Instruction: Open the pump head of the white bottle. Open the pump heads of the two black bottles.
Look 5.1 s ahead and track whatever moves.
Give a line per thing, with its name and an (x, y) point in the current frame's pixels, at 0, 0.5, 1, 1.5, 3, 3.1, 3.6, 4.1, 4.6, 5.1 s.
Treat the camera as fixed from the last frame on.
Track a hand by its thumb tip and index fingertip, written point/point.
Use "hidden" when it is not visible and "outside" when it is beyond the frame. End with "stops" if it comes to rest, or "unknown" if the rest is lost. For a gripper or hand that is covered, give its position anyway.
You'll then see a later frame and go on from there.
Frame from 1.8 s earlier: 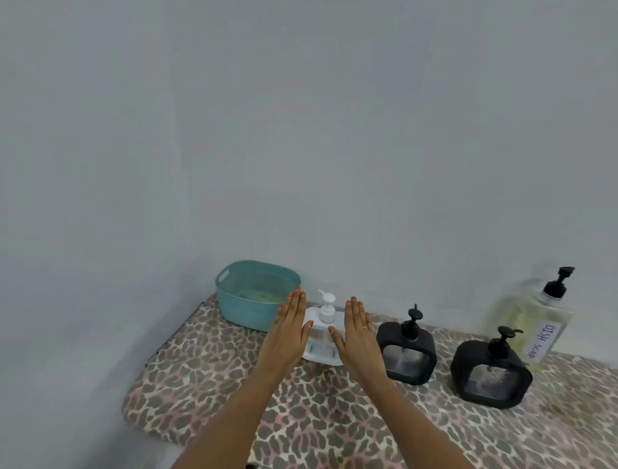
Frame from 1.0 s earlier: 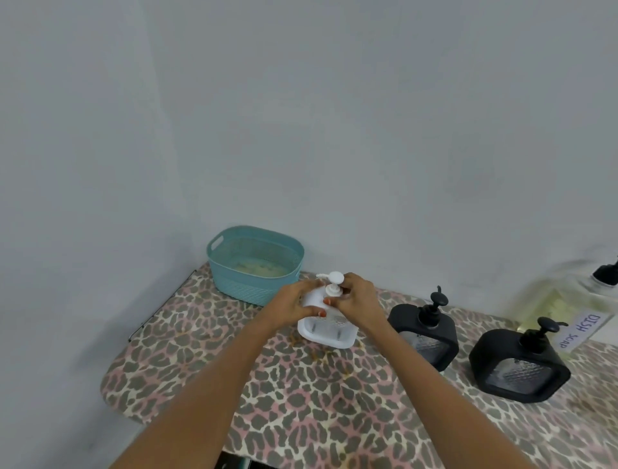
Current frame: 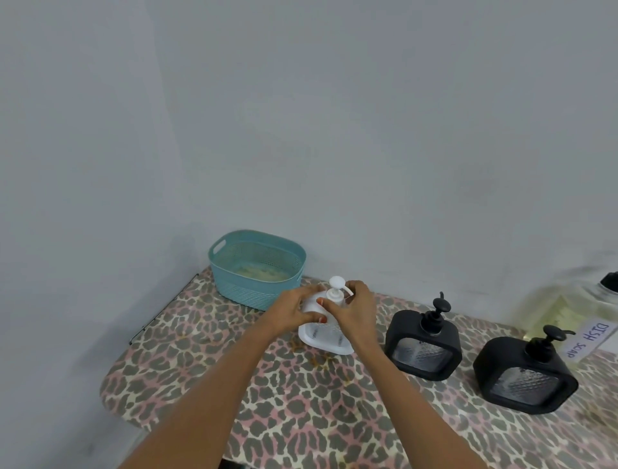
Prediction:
white pump head: (335, 295) (334, 295) (335, 296) (339, 271) (319, 383) (319, 383) hidden hidden hidden hidden
left hand: (326, 317)/(324, 286) (324, 316)/(324, 285) (325, 317)/(324, 286) (326, 318)/(321, 287) (335, 322)/(332, 276) (354, 313)/(352, 270) (423, 344)/(417, 310) stops
right hand: (321, 297)/(338, 286) (321, 300)/(340, 278) (324, 302)/(340, 282) (332, 275)/(346, 258) (347, 361)/(350, 367) (374, 351)/(375, 355) (422, 317)/(439, 309) (420, 319)/(427, 315) (415, 320)/(430, 312) (415, 325)/(432, 308)

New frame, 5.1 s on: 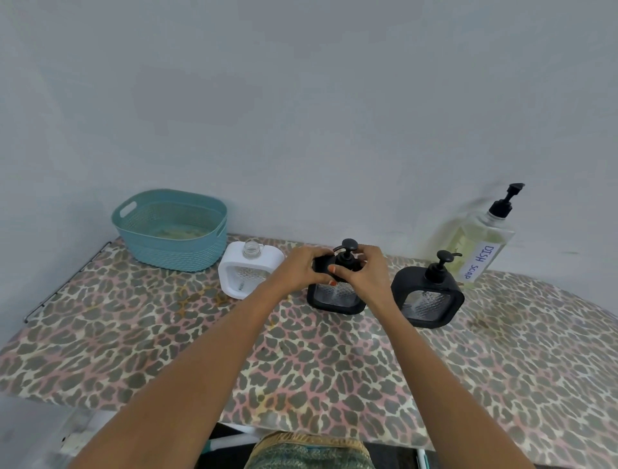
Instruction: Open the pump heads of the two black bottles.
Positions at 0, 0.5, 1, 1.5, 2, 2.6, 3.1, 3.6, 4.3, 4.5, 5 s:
small black pump head: (346, 258) (347, 259) (347, 259) (347, 259) (346, 258) (345, 259) (350, 248) (367, 198) (329, 342) stops
right hand: (330, 265)/(347, 249) (323, 267)/(340, 256) (335, 268)/(344, 249) (337, 268)/(348, 248) (338, 267)/(348, 245) (337, 266)/(350, 242) (340, 247)/(354, 239) (357, 195)/(371, 187) (318, 330)/(332, 341) (315, 332)/(328, 347) (325, 328)/(332, 340)

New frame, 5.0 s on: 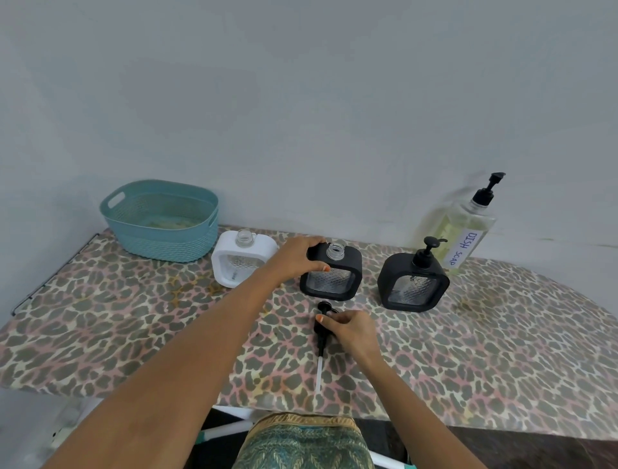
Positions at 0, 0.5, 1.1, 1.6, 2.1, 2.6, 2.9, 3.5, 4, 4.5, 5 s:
small black pump head: (423, 257) (423, 257) (423, 256) (423, 257) (424, 256) (421, 258) (422, 257) (421, 257) (422, 257) (424, 255) (453, 220)
left hand: (328, 266)/(326, 240) (346, 255)/(336, 220) (408, 275)/(402, 252) (410, 280)/(409, 256) stops
right hand: (318, 313)/(325, 325) (376, 281)/(382, 286) (415, 258)/(429, 251) (414, 259)/(422, 255) (417, 265)/(412, 248) (418, 264)/(420, 244) (410, 258)/(427, 247) (418, 264)/(427, 246) (416, 265)/(430, 250) (416, 259)/(428, 246) (447, 222)/(456, 207)

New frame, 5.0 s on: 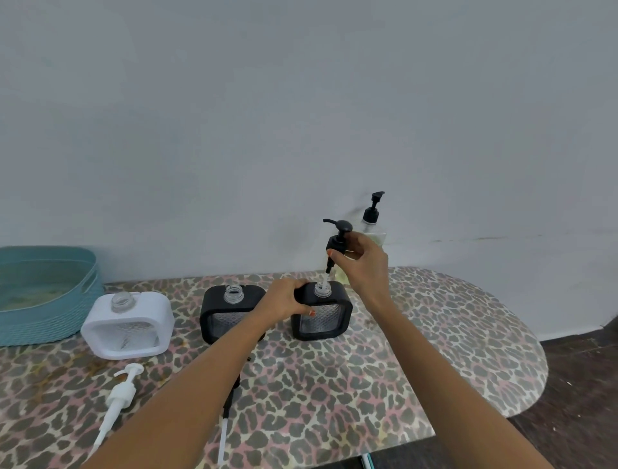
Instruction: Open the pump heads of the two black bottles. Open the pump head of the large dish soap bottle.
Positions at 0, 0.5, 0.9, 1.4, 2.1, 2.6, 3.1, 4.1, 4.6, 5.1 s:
small black pump head: (337, 245) (347, 285) (332, 357) (331, 366) stops
black pump head with long tube: (371, 215) (371, 215) (371, 215) (371, 215) (371, 215) (371, 215) (372, 217) (366, 190) (294, 318) (290, 330)
large clear dish soap bottle: (369, 242) (369, 242) (369, 242) (369, 242) (369, 242) (360, 252) (361, 252) (347, 281) (278, 405) (276, 407)
left hand: (315, 313)/(310, 281) (317, 314)/(309, 282) (315, 312)/(309, 281) (317, 311)/(313, 286) (338, 272)/(321, 243) (356, 243)/(338, 226) (365, 250)/(355, 231) (353, 254)/(330, 206) (292, 371)/(280, 320) (292, 380)/(279, 325)
right hand: (331, 249)/(337, 233) (337, 288)/(345, 277) (324, 353)/(331, 348) (319, 360)/(329, 360) (351, 298)/(358, 297) (363, 253)/(382, 239) (357, 262)/(365, 247) (340, 274)/(353, 244) (283, 382)/(302, 340) (282, 400)/(300, 350)

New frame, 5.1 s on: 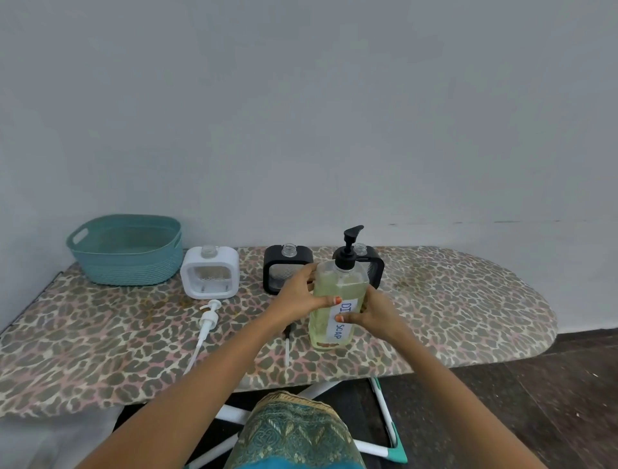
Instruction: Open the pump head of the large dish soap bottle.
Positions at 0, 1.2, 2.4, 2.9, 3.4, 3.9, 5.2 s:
black pump head with long tube: (345, 257) (344, 251) (346, 250) (344, 250) (344, 251) (344, 250) (450, 188)
right hand: (334, 318)/(344, 288) (335, 262)/(331, 250) (332, 261)/(336, 251) (333, 261)/(336, 240) (339, 261)/(336, 244) (340, 260)/(339, 241) (457, 180)/(451, 181)

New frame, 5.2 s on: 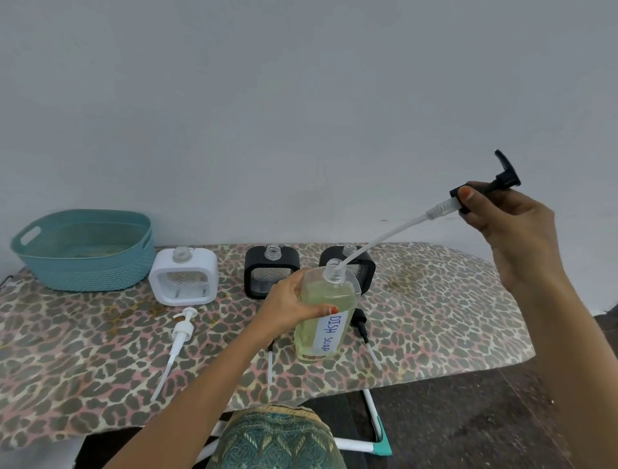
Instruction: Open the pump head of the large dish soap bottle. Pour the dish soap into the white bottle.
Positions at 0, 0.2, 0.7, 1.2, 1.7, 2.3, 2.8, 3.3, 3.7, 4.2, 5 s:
black pump head with long tube: (464, 198) (491, 191) (516, 208) (511, 309) (473, 338) stops
white square bottle: (184, 277) (184, 277) (184, 277) (184, 277) (184, 277) (184, 277) (184, 277) (184, 277) (184, 277) (185, 274) (165, 261)
left hand: (340, 312)/(328, 273) (340, 313)/(327, 275) (340, 313)/(326, 275) (343, 316)/(327, 273) (342, 314)/(328, 274) (343, 317)/(328, 274) (346, 313)/(329, 273) (344, 312)/(327, 272) (211, 241)/(201, 224) (189, 284)/(167, 252) (171, 269)/(141, 248)
right hand: (471, 188)/(461, 187) (505, 177)/(491, 176) (534, 195)/(520, 192) (507, 297)/(508, 304) (471, 324)/(482, 343) (476, 326)/(478, 347) (362, 306)/(365, 281) (321, 332)/(319, 301) (315, 344)/(318, 308) (320, 342)/(322, 311) (303, 327)/(311, 305)

